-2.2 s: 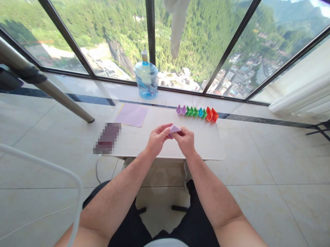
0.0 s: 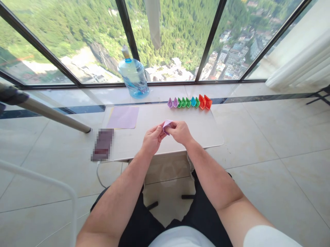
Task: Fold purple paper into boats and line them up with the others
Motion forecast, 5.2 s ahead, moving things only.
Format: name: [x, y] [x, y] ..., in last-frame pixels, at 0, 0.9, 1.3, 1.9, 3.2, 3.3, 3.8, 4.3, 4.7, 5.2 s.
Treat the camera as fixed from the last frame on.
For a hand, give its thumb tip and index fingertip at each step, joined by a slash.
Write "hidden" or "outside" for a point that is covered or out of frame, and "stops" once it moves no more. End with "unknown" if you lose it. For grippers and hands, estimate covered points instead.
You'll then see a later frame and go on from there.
purple paper boat: [167, 126] [167, 126] [167, 126] [166, 125] [163, 127] [163, 128] [164, 125] [163, 128] [161, 125] [160, 123]
left hand: [163, 125]/[167, 123] [165, 128]/[168, 126] [164, 128]/[167, 126] [166, 127]/[168, 125] [165, 127]/[165, 128] [165, 127]/[165, 127] [163, 126]/[161, 125] [165, 128]/[162, 127] [162, 126]/[162, 119] [163, 126]/[163, 120]
right hand: [165, 129]/[166, 133] [164, 132]/[164, 132] [164, 129]/[166, 134] [164, 126]/[166, 127] [166, 127]/[166, 126] [166, 127]/[166, 126] [169, 125]/[170, 124] [165, 127]/[166, 128] [163, 125]/[165, 126] [164, 128]/[159, 124]

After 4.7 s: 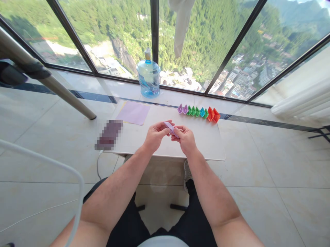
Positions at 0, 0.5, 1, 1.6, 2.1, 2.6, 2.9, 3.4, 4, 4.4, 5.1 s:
left hand: [172, 129]/[172, 122] [173, 129]/[173, 123] [174, 130]/[174, 124] [176, 130]/[176, 125] [176, 131]/[175, 127] [175, 131]/[173, 129] [176, 131]/[173, 129] [176, 130]/[174, 128] [175, 131]/[172, 129] stops
right hand: [173, 128]/[174, 129] [173, 131]/[169, 127] [175, 129]/[172, 128] [174, 128]/[175, 131] [172, 129]/[173, 131] [173, 132]/[171, 133] [173, 132]/[171, 131] [172, 132]/[173, 136] [173, 134]/[173, 139] [172, 134]/[172, 139] [173, 132]/[174, 135]

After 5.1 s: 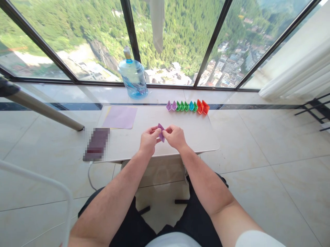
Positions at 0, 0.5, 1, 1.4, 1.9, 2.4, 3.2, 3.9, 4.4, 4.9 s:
purple paper boat: [161, 132] [157, 130] [200, 119] [204, 118] stops
left hand: [163, 128]/[161, 128] [158, 127]/[155, 127] [167, 133]/[166, 130] [168, 133]/[166, 131] [168, 133]/[166, 132] [168, 134]/[166, 133] [165, 133]/[164, 131] [137, 132]/[134, 128] [139, 135]/[135, 130] [137, 130]/[137, 128]
right hand: [163, 131]/[165, 134] [161, 137]/[162, 136] [203, 125]/[202, 126] [208, 124]/[206, 125] [206, 122]/[205, 123] [206, 122]/[205, 122] [182, 128]/[182, 130] [132, 117]/[134, 113] [131, 119]/[134, 116] [132, 113]/[136, 105]

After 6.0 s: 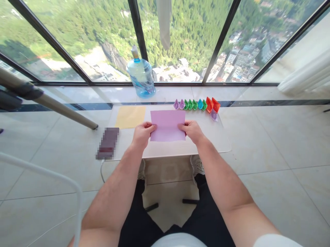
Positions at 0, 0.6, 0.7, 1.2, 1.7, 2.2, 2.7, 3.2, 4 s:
purple paper sheet: [168, 126] [163, 121] [164, 121] [166, 120] [165, 122] [165, 122] [165, 123] [169, 131] [172, 142]
left hand: [158, 126]/[154, 126] [155, 126]/[150, 126] [155, 127]/[151, 126] [156, 122]/[157, 119] [155, 121]/[153, 124] [154, 121]/[153, 124] [154, 121]/[153, 124] [160, 126]/[157, 129] [167, 128]/[163, 131]
right hand: [176, 126]/[177, 127] [180, 129]/[178, 115] [178, 131]/[176, 121] [177, 122]/[179, 125] [176, 123]/[178, 126] [175, 123]/[178, 126] [175, 123]/[178, 126] [178, 120]/[179, 116] [170, 126]/[173, 130]

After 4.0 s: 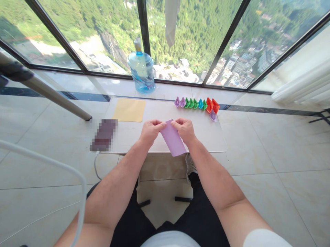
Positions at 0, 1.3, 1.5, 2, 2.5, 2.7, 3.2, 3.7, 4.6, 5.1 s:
purple paper sheet: [172, 138] [169, 133] [170, 132] [172, 129] [175, 126] [174, 124] [176, 123] [175, 121] [169, 128] [167, 130]
left hand: [168, 124]/[163, 127] [167, 122]/[164, 126] [168, 123]/[165, 128] [170, 126]/[165, 130] [168, 129]/[165, 131] [166, 128]/[163, 130] [164, 130]/[163, 132] [166, 122]/[166, 122] [162, 123]/[163, 126] [160, 125]/[160, 127]
right hand: [171, 122]/[173, 126] [174, 117]/[177, 123] [176, 115]/[178, 121] [180, 114]/[181, 119] [185, 112]/[186, 118] [185, 112]/[186, 117] [188, 112]/[188, 117] [187, 113]/[188, 117] [172, 123]/[173, 126] [176, 121]/[177, 120]

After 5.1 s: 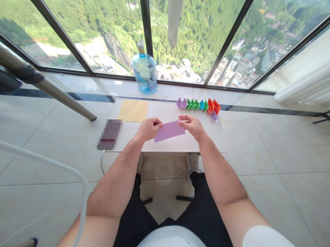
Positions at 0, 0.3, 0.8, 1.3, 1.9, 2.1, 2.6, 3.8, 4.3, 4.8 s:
left hand: [162, 125]/[162, 127] [157, 125]/[157, 127] [168, 134]/[172, 131] [168, 134]/[170, 130] [168, 134]/[173, 130] [169, 133]/[173, 131] [169, 133]/[173, 132] [169, 135]/[173, 132] [170, 136]/[174, 132] [172, 139]/[173, 131]
right hand: [178, 122]/[179, 121] [182, 122]/[183, 125] [176, 129]/[176, 129] [176, 131]/[172, 132] [176, 135]/[171, 135] [176, 135]/[171, 135] [176, 135]/[171, 136] [177, 136]/[172, 135] [183, 133]/[180, 131] [175, 133]/[173, 129]

